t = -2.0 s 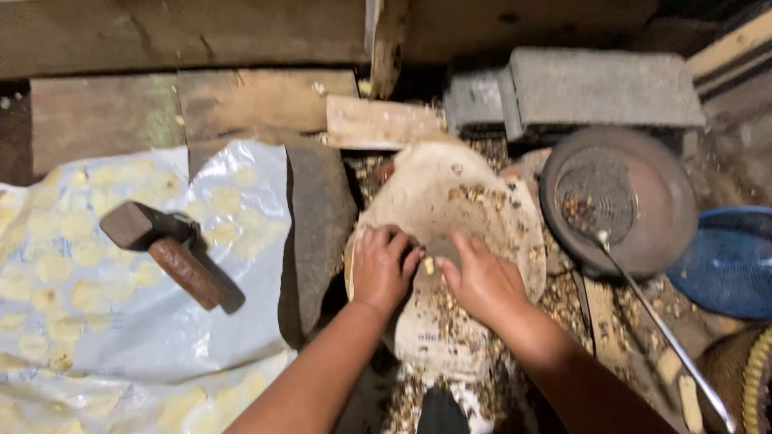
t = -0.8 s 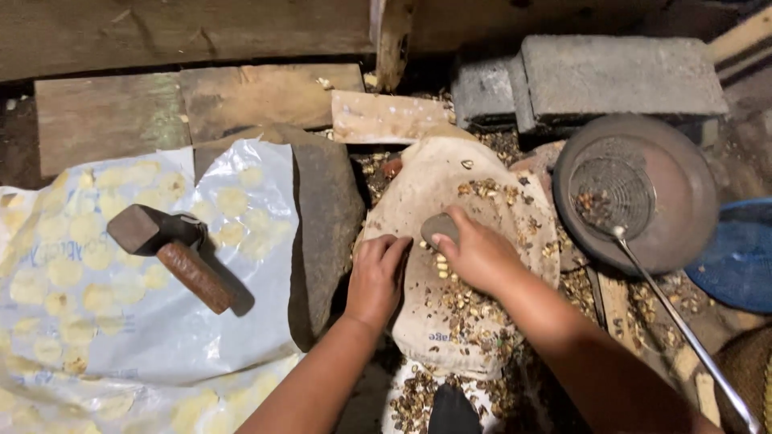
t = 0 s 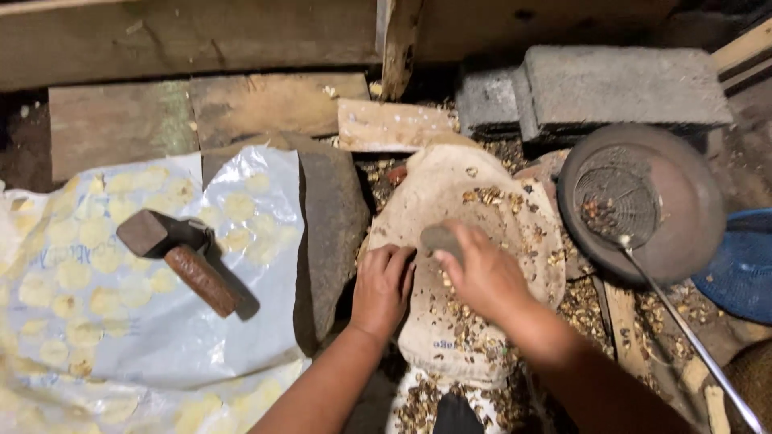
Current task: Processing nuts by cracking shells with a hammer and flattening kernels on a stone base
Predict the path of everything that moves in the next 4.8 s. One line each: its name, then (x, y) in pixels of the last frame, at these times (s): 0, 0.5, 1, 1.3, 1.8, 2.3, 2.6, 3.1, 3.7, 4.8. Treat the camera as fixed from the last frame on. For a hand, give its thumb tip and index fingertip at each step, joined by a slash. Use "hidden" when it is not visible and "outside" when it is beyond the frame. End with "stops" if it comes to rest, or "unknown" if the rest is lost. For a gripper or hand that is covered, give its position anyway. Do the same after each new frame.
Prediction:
rounded grey stone: (440, 241) (433, 244) (441, 244) (450, 269) (441, 242) (439, 261) (424, 248) (431, 246) (501, 240) (501, 240)
handful of pale nut kernels: hidden hidden hidden hidden hidden hidden hidden hidden (448, 274) (380, 254)
left hand: (412, 268)/(413, 250) (414, 269)/(407, 245) (400, 271)/(400, 247) (422, 259)/(417, 249) (392, 286)/(399, 266) (412, 258)/(404, 225) (407, 264)/(398, 231) (412, 267)/(406, 235) (446, 293)/(451, 284) (396, 258)/(394, 245)
right hand: (441, 260)/(442, 227) (434, 266)/(435, 235) (434, 259)/(442, 232) (451, 280)/(457, 253) (441, 261)/(443, 232) (445, 274)/(449, 243) (428, 266)/(426, 231) (435, 265)/(435, 233) (474, 300)/(475, 297) (461, 295)/(455, 289)

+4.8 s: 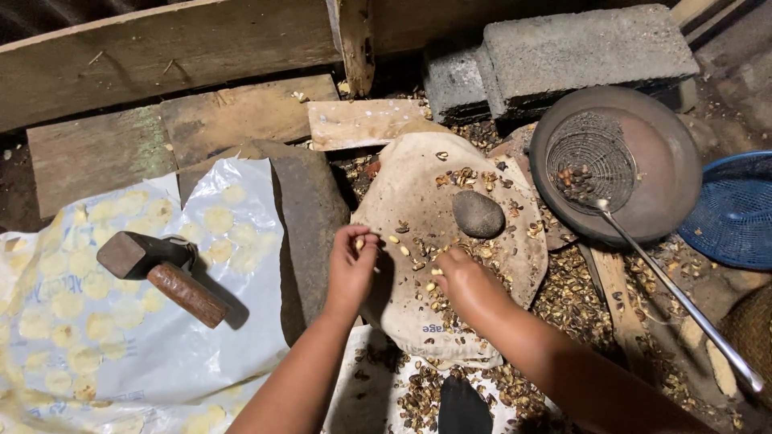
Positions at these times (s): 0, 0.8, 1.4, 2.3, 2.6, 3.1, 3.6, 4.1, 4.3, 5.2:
square-headed hammer with wooden handle: (160, 272) (160, 272) (160, 272) (265, 259) (235, 196) (243, 196) (212, 177) (237, 177) (241, 167) (168, 182)
handful of pale nut kernels: (361, 245) (357, 273) (294, 223) (149, 269) (110, 281) stops
left hand: (377, 247)/(373, 235) (355, 245)/(366, 253) (288, 187)/(292, 211) (135, 263)/(132, 257) (230, 224)/(231, 208) (156, 264)/(152, 252) (242, 207)/(248, 202) (144, 264)/(128, 248) (130, 269)/(128, 260) (179, 203)/(174, 196)
right hand: (445, 276)/(440, 270) (407, 256)/(401, 249) (432, 229)/(432, 199) (276, 277)/(295, 259) (263, 221)/(276, 216) (255, 217)/(289, 203) (227, 198)/(259, 205) (252, 188)/(279, 191) (251, 190)/(287, 178) (190, 198)/(222, 193)

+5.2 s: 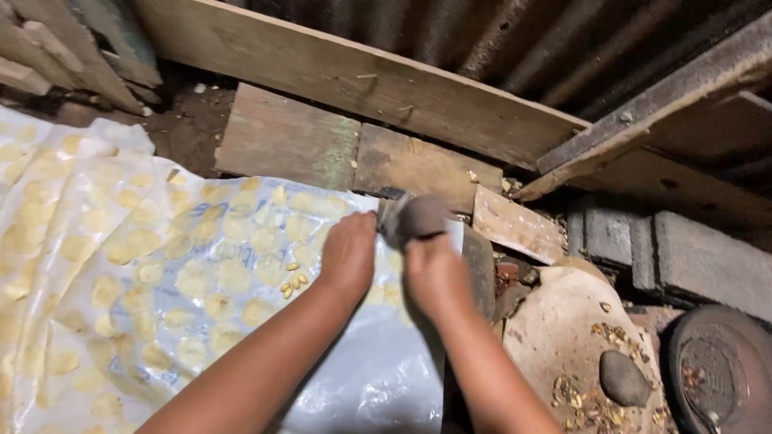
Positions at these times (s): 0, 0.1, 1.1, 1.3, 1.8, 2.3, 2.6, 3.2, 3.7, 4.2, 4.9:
square-headed hammer with wooden handle: (419, 229) (408, 227) (434, 357) (437, 357) (484, 293) (439, 273) (441, 274) (396, 281) (400, 279) (369, 273) (372, 266)
left hand: (375, 232)/(370, 223) (351, 250)/(338, 224) (278, 251)/(280, 243) (297, 255)/(302, 255) (378, 271)/(382, 255) (278, 245)/(280, 236) (353, 278)/(364, 259) (271, 268)/(271, 253) (326, 279)/(335, 259) (293, 264)/(292, 239) (303, 289)/(309, 277)
right hand: (414, 245)/(432, 249) (403, 250)/(423, 249) (425, 386)/(446, 376) (428, 379)/(443, 368) (456, 308)/(454, 324) (426, 298)/(454, 290) (427, 292)/(446, 305) (396, 307)/(411, 306) (402, 301)/(411, 298) (364, 297)/(386, 295) (367, 289)/(390, 290)

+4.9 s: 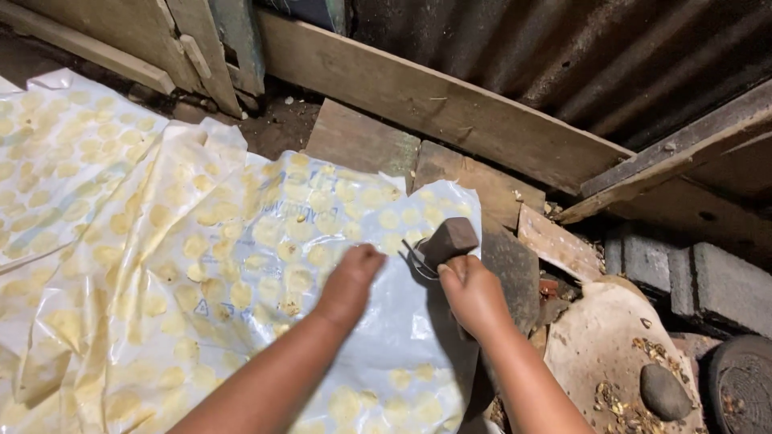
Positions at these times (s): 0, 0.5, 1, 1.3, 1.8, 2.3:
square-headed hammer with wooden handle: (448, 250) (419, 268) (427, 257) (424, 259) (391, 279) (390, 275)
left hand: (377, 269)/(381, 260) (341, 240)/(339, 219) (307, 219)/(299, 215) (368, 272)/(360, 271) (320, 250)/(314, 241) (310, 250)/(284, 221)
right hand: (440, 270)/(455, 277) (411, 293)/(430, 291) (414, 280)/(433, 285) (414, 280)/(433, 289) (390, 308)/(410, 296) (391, 297)/(411, 291)

